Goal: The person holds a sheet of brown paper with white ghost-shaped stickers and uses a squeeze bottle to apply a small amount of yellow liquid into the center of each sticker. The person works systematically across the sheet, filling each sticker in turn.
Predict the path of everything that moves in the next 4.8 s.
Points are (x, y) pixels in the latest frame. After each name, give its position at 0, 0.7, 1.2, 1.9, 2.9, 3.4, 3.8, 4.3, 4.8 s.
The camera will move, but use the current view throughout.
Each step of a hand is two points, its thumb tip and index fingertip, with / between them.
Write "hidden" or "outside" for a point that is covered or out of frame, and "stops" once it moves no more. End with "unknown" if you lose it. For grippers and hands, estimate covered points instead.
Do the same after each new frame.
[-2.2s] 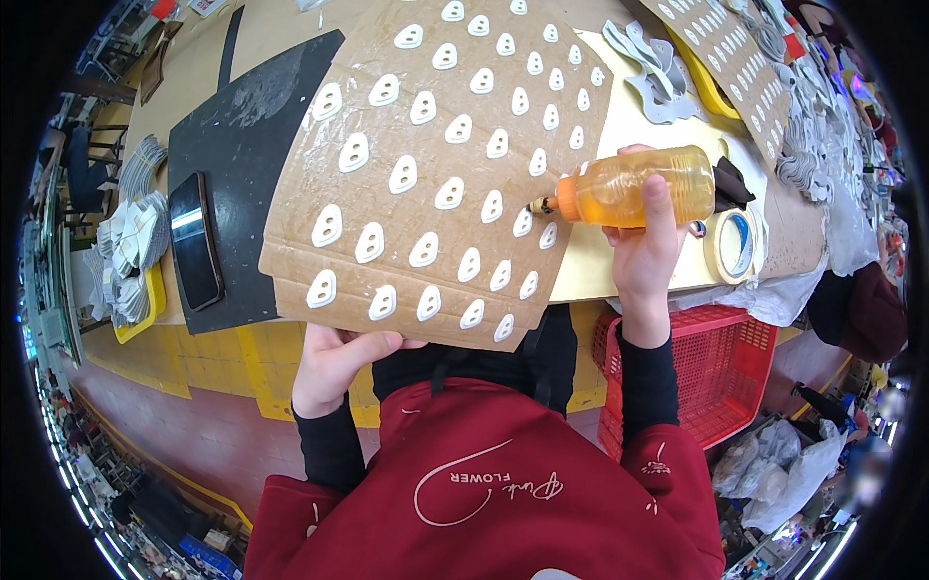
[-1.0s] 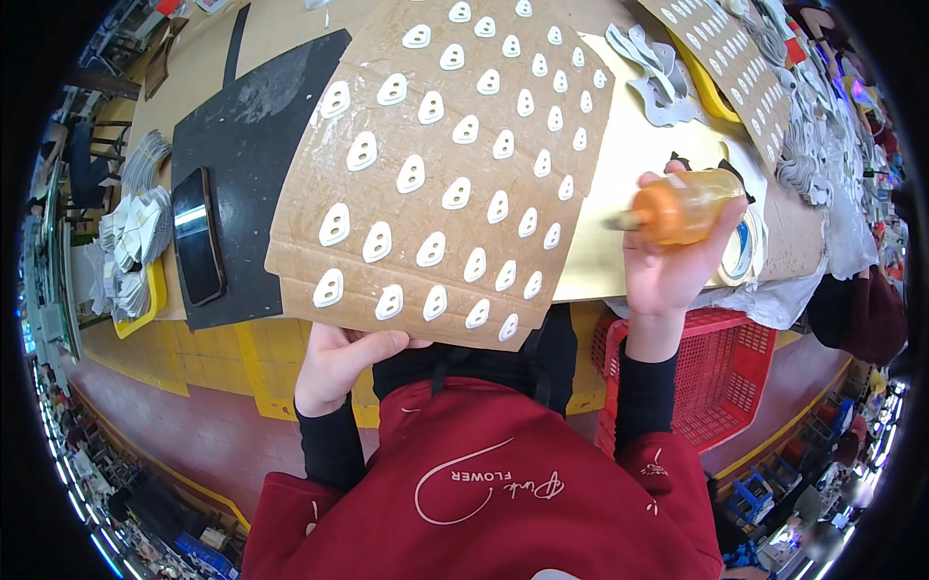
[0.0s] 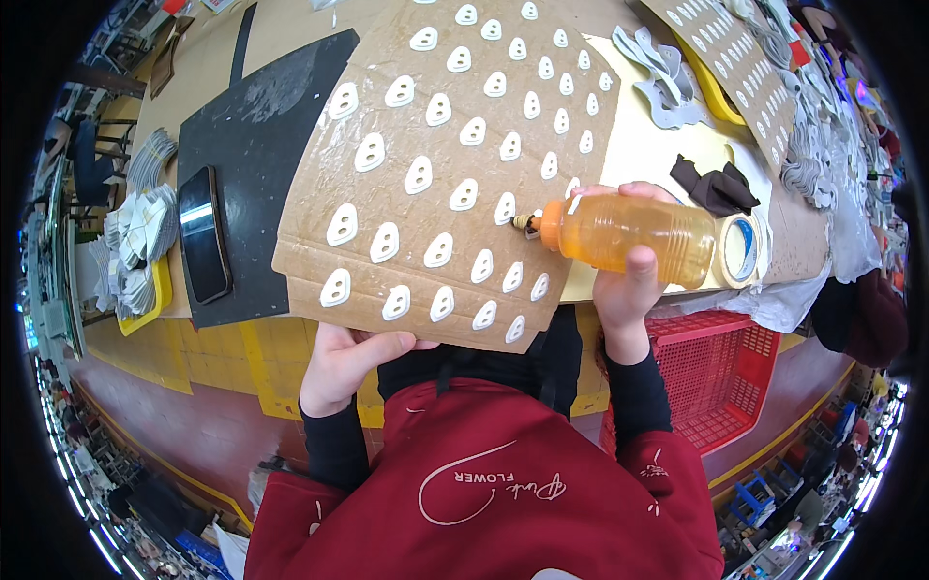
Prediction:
brown sheet with white ghost-shaped pieces: (467, 170) (470, 171) (474, 172) (477, 174) (476, 173) (477, 172) (478, 172) (480, 173) (487, 176)
orange-capped squeeze bottle of yellow liquid: (629, 236) (625, 263) (617, 262) (619, 244) (670, 185) (620, 203) (616, 229) (611, 254) (598, 274)
left hand: (405, 340)/(401, 276) (408, 343)/(406, 281) (412, 347)/(413, 292) (417, 349)/(423, 304) (415, 347)/(419, 298) (416, 345)/(423, 301) (418, 347)/(425, 302) (420, 349)/(428, 305) (429, 353)/(438, 322)
right hand: (632, 253)/(631, 186) (608, 309)/(632, 209) (586, 315)/(624, 209) (560, 266)/(608, 178) (728, 183)/(661, 145) (655, 210)/(617, 154) (629, 243)/(618, 171) (614, 308)/(624, 193) (568, 352)/(612, 218)

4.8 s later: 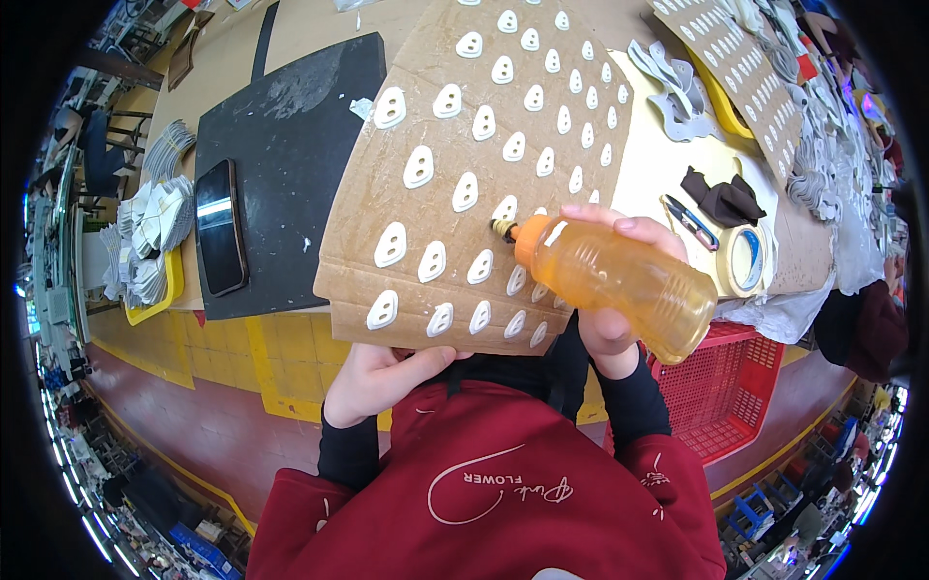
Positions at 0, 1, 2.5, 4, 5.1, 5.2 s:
brown sheet with white ghost-shaped pieces: (507, 181) (505, 182) (487, 169) stops
orange-capped squeeze bottle of yellow liquid: (615, 275) (633, 228) (692, 229) (555, 101) (506, 148) (511, 145)
left hand: (446, 351)/(456, 321) (444, 350)/(454, 316) (248, 236)/(185, 225) (380, 291)/(303, 226) (391, 283)/(299, 224) (390, 283)/(303, 224)
right hand: (586, 348)/(629, 224) (626, 242)/(638, 169) (717, 223)/(671, 198) (556, 67)/(561, 66) (481, 171)/(511, 98) (483, 169)/(517, 97)

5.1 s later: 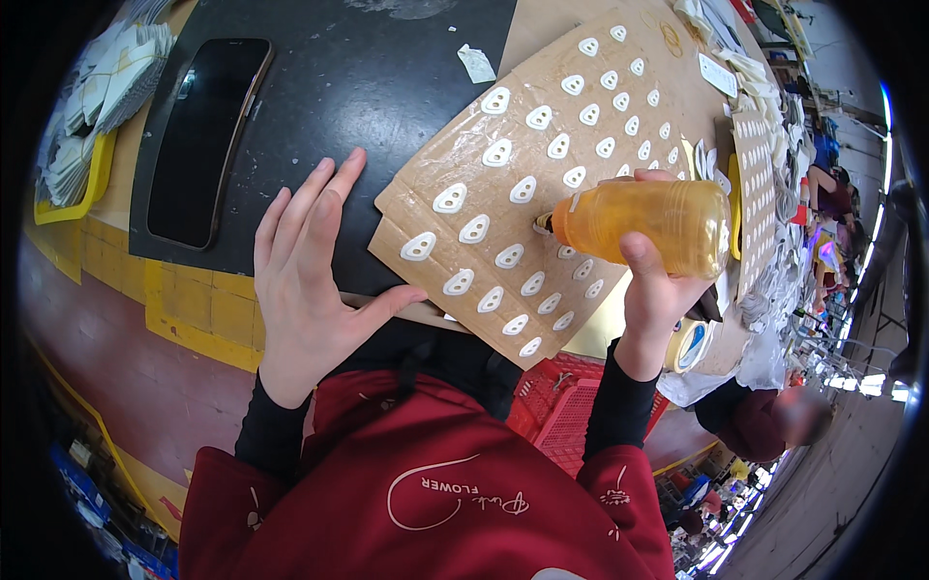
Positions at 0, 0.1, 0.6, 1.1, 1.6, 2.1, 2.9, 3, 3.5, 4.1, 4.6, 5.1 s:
orange-capped squeeze bottle of yellow liquid: (640, 225) (645, 224) (725, 255) (683, 321) (672, 315) stops
black smartphone: (206, 142) (206, 142) (206, 142) (204, 140) (212, 220) (439, 418) (521, 445) hidden hidden hidden (492, 462) hidden
left hand: (422, 287)/(350, 174) (420, 285)/(352, 175) (377, 288)/(283, 170) (221, 211)/(144, 121) (203, 334)/(146, 226) (377, 492)/(368, 443) (483, 454)/(488, 436) (485, 474)/(484, 458) (487, 448)/(489, 440) (495, 419)/(496, 411) (507, 449)/(507, 444) (502, 447)/(501, 443)
right hand: (611, 233)/(662, 178) (612, 231)/(666, 179) (755, 265)/(735, 225) (681, 324)/(675, 298) (672, 318)/(654, 289) (653, 354)/(623, 340) (507, 477)/(523, 436) (486, 472)/(505, 433) (466, 462)/(495, 430) (463, 472)/(490, 443) (474, 466)/(499, 445) (490, 445)/(511, 427)

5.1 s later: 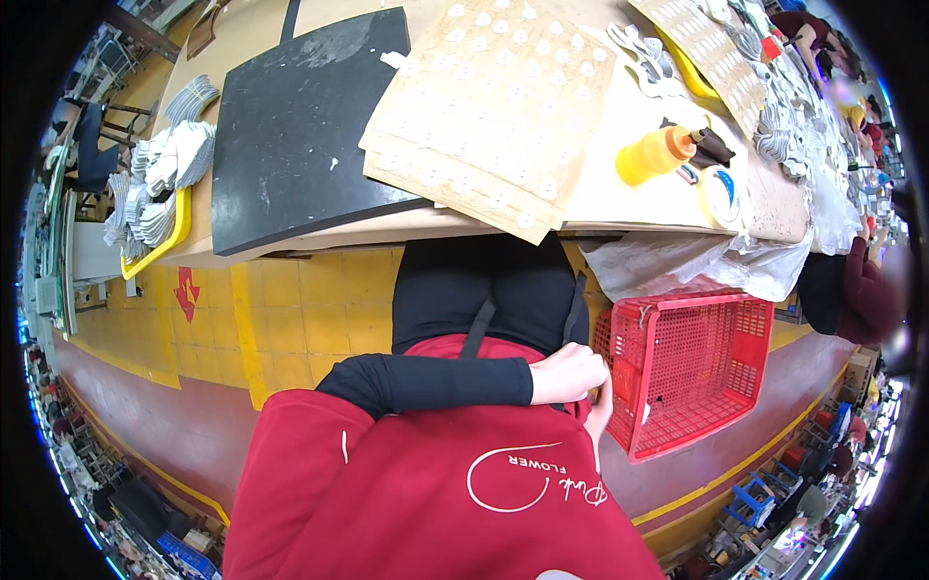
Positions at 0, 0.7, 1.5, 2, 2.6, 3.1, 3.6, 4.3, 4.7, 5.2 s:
brown sheet with white ghost-shaped pieces: (495, 110) (495, 110) (497, 115) (502, 110) (519, 107) (519, 107) (516, 104) (504, 102) (505, 103) (519, 94)
orange-capped squeeze bottle of yellow liquid: (655, 155) (654, 156) (749, 156) (669, 81) (599, 68) (627, 60) (637, 68) (624, 56) (598, 67) (574, 24)
left hand: (586, 380)/(584, 376) (512, 317)/(522, 302) (435, 188)/(438, 168) (444, 197)/(423, 153) (457, 206)/(446, 175) (459, 205)/(446, 172) (454, 194)/(443, 161) (444, 188)/(430, 152) (444, 188)/(434, 157) (461, 204)/(453, 172)
right hand: (579, 388)/(597, 365) (631, 171)/(682, 151) (791, 185)/(779, 139) (754, 109)/(680, 45) (653, 46)/(602, 46) (650, 46)/(628, 33) (635, 75)/(655, 34) (653, 60)/(630, 37) (616, 60)/(608, 49) (619, 1)/outside

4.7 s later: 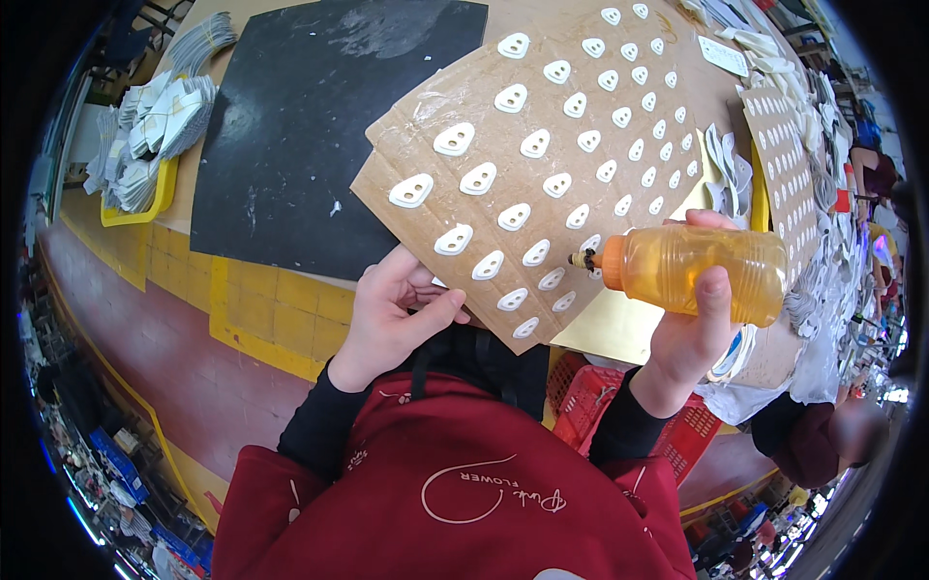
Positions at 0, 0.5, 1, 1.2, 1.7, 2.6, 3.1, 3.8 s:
brown sheet with white ghost-shaped pieces: (562, 177) (581, 175) (592, 170) (593, 170) (592, 170) (567, 171) stops
orange-capped squeeze bottle of yellow liquid: (695, 270) (710, 219) (701, 198) (703, 202) (679, 220) (669, 192) (648, 195) (668, 227)
left hand: (455, 291)/(457, 244) (468, 318)/(472, 277) (478, 322)/(482, 290) (478, 322)/(484, 288) (478, 319)/(483, 280) (463, 286)/(466, 236) (466, 288)/(468, 243) (464, 283)/(466, 235)
right hand: (719, 272)/(713, 215) (777, 224)/(726, 151) (764, 192)/(717, 127) (766, 197)/(720, 129) (754, 227)/(690, 137) (689, 170)/(679, 142) (657, 175)/(655, 147) (686, 209)/(679, 186)

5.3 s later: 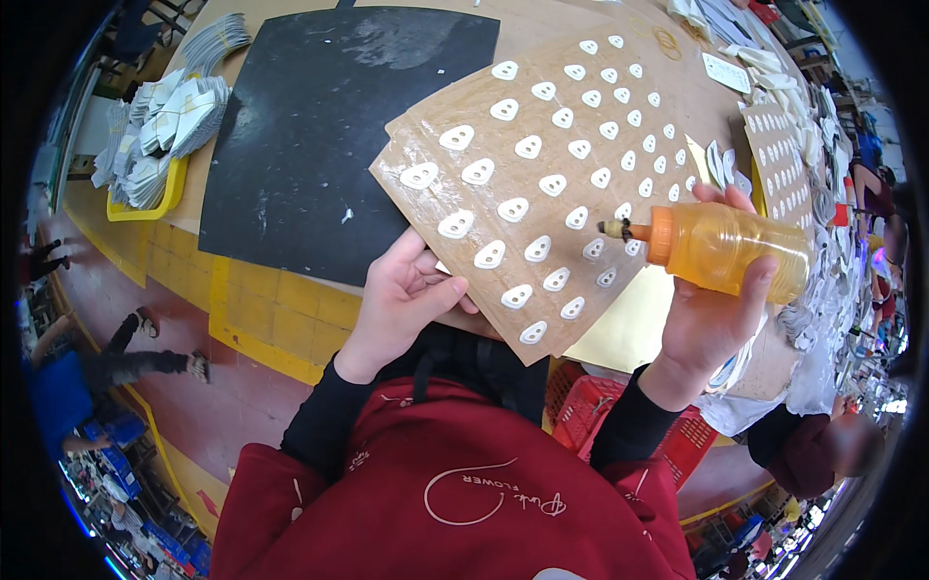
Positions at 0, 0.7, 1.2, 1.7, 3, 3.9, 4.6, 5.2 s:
orange-capped squeeze bottle of yellow liquid: (729, 251) (628, 198) (626, 211) (671, 179) (626, 263) (583, 254) (756, 271) (671, 237)
left hand: (461, 277)/(461, 223) (481, 305)/(488, 246) (479, 305)/(482, 241) (479, 311)/(476, 237) (478, 304)/(468, 222) (484, 308)/(474, 227) (452, 286)/(439, 213) (445, 279)/(424, 201)
right hand: (774, 259)/(733, 192) (639, 178)/(628, 139) (704, 181)/(620, 141) (743, 163)/(661, 122) (672, 310)/(647, 175) (616, 309)/(615, 179) (800, 295)/(773, 238) (694, 239)/(684, 205)

